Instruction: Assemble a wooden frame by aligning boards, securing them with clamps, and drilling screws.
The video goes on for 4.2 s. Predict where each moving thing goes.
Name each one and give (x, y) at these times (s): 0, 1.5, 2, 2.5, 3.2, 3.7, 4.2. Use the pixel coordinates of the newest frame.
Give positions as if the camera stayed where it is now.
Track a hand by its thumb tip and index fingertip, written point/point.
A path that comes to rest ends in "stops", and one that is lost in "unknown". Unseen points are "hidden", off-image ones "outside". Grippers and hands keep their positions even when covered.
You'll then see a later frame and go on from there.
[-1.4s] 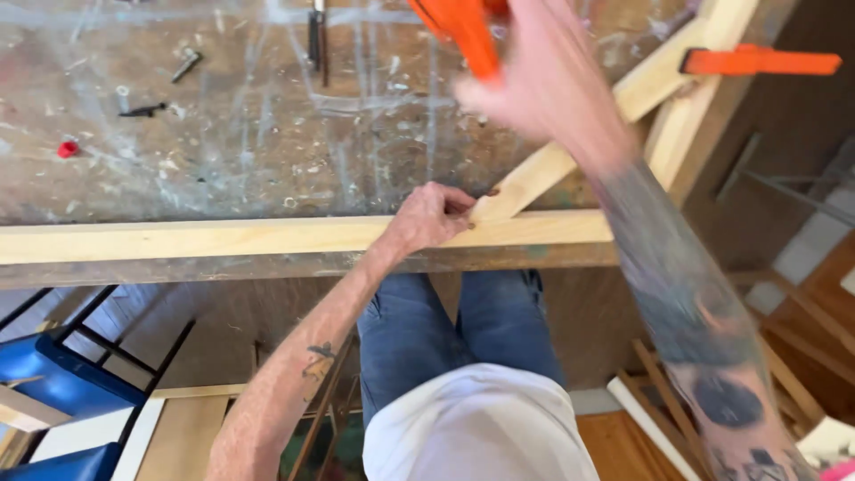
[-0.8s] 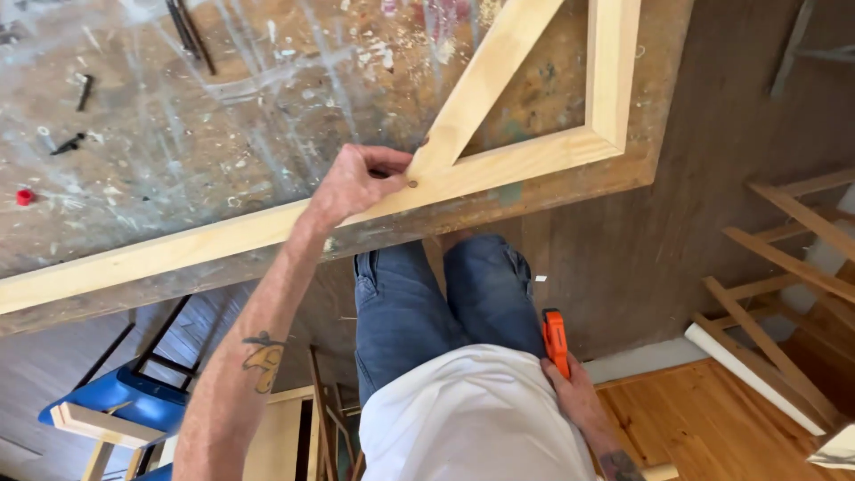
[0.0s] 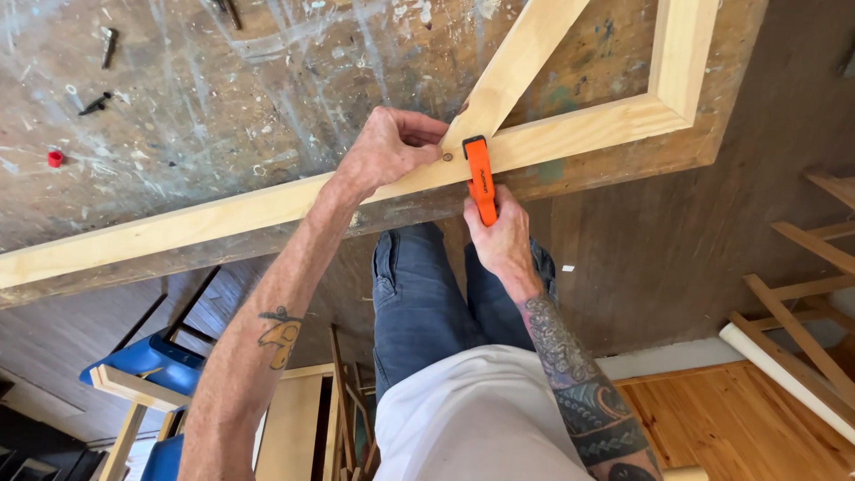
orange spring clamp: (481, 179) (484, 197) stops
left hand: (439, 154)/(453, 129) (450, 192)/(447, 135) (446, 186)/(441, 133) outside outside outside outside
right hand: (465, 201)/(479, 200) (589, 152)/(660, 104) (650, 90)/(694, 56) (676, 48)/(698, 19) (675, 43)/(674, 25) (669, 51)/(672, 36) outside

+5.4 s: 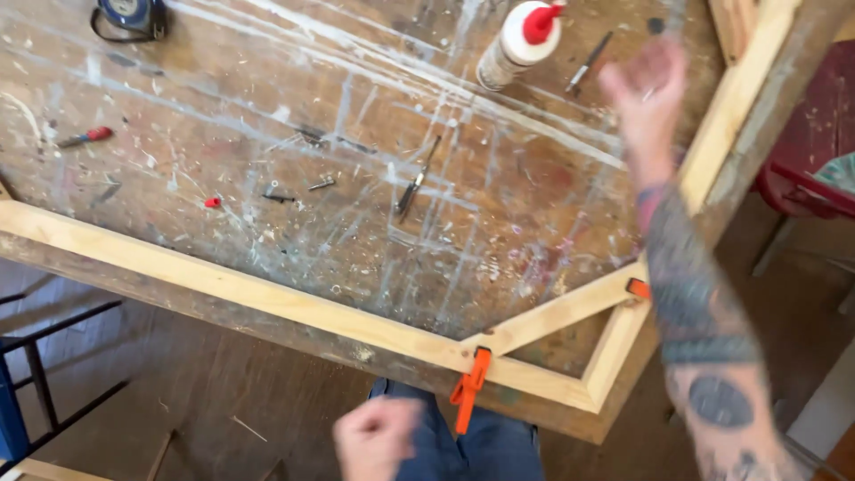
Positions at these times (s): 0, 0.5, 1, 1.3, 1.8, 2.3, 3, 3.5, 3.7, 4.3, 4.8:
orange and black cordless drill: hidden hidden (745, 304) (714, 436) outside (616, 232) (446, 262) (455, 263) (457, 262) (473, 253) (469, 253)
left hand: (405, 411)/(411, 428) (338, 440)/(348, 429) (515, 371)/(526, 339) (689, 385)/(678, 379) outside (543, 401)/(526, 403) (517, 347)/(514, 345) (514, 351)/(493, 344) (513, 352)/(490, 347) (513, 356)/(511, 349) (513, 353)/(524, 359)

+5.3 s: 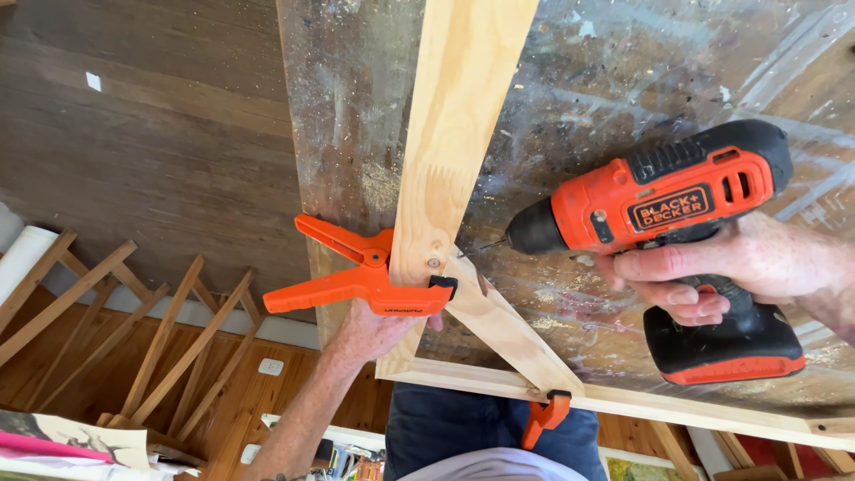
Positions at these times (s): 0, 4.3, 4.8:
left hand: (445, 296)/(442, 295) (469, 329)/(457, 277) (465, 326)/(462, 285)

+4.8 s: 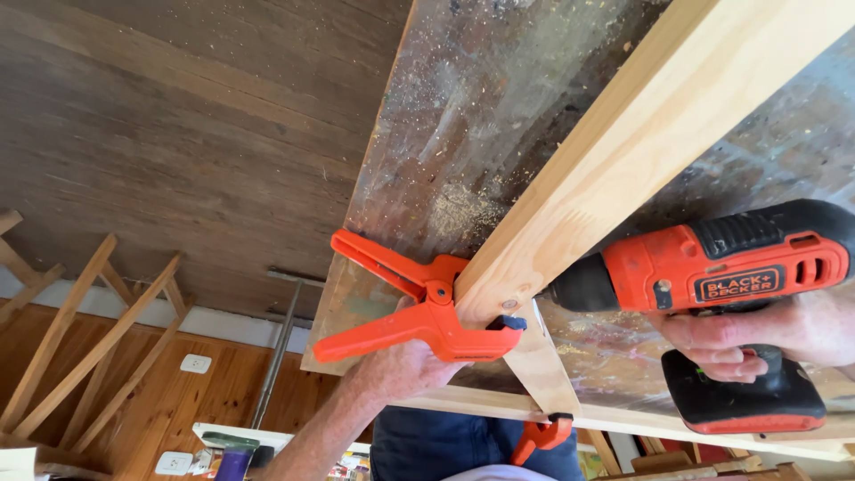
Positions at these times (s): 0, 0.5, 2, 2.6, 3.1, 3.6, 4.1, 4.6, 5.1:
orange and black cordless drill: hidden (716, 291) (772, 268) outside outside (755, 429) (735, 415) (730, 411) (727, 399)
left hand: (479, 342)/(474, 297) (494, 343)/(473, 286) (480, 336)/(477, 335) (470, 397)/(442, 368) outside (551, 397)/(537, 370) (551, 388)/(533, 371) (545, 385)/(530, 369) (543, 386)/(525, 371)

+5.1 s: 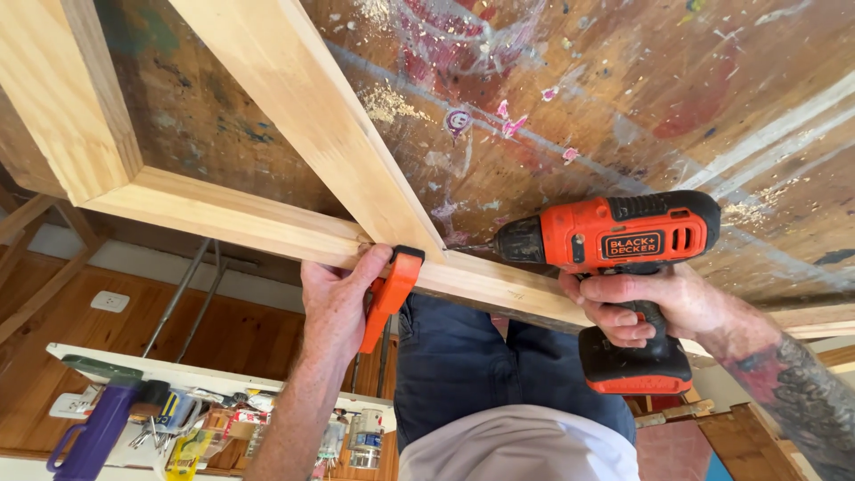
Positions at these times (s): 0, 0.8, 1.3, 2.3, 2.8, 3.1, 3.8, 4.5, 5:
orange and black cordless drill: (628, 254) (640, 240) (637, 242) stops
left hand: (384, 246)/(369, 234) (409, 245)/(382, 219) (405, 246)/(376, 223) (397, 246)/(367, 220) (397, 248)/(372, 224) (400, 249)/(369, 230) (400, 248)/(385, 238) (402, 247)/(401, 246) (407, 250)/(407, 250)
right hand: (588, 291)/(580, 300) (613, 275)/(590, 284) (614, 280)/(590, 286) (605, 288)/(581, 293) (602, 289)/(583, 298) (599, 287)/(585, 297) (599, 283)/(587, 292) (602, 287)/(603, 297) (600, 287)/(599, 298)

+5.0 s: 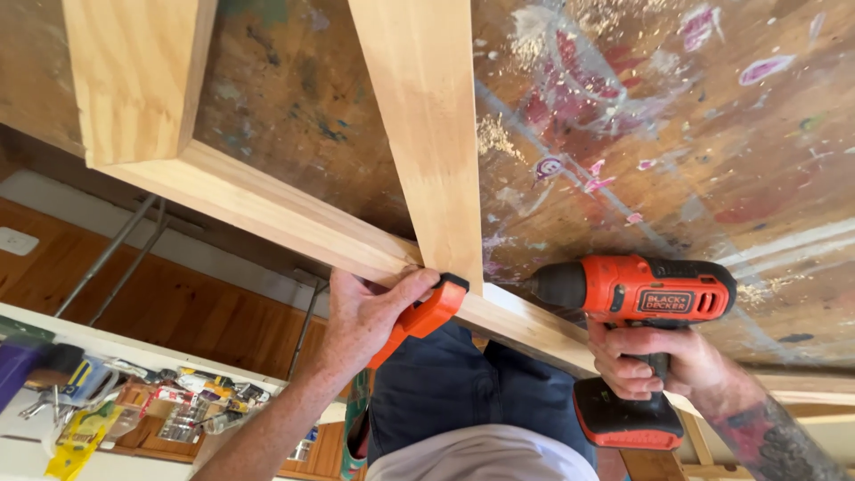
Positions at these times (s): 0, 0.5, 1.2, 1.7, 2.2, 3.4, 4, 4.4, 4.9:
orange and black cordless drill: (647, 305) (641, 305) (631, 302) (642, 291) (638, 293) (624, 298) (619, 297) (609, 298) (603, 298)
left hand: (432, 274)/(429, 272) (431, 277)/(429, 269) (427, 279)/(427, 271) (386, 232)/(395, 203) (370, 201)/(359, 233) (372, 204)/(359, 234) stops
right hand: (612, 342)/(605, 350) (609, 343)/(592, 346) (601, 339)/(589, 347) (612, 325)/(585, 331) (607, 329)/(605, 340) (592, 334)/(586, 340) (582, 334)/(586, 343) (578, 335)/(570, 337) (572, 334)/(568, 340)

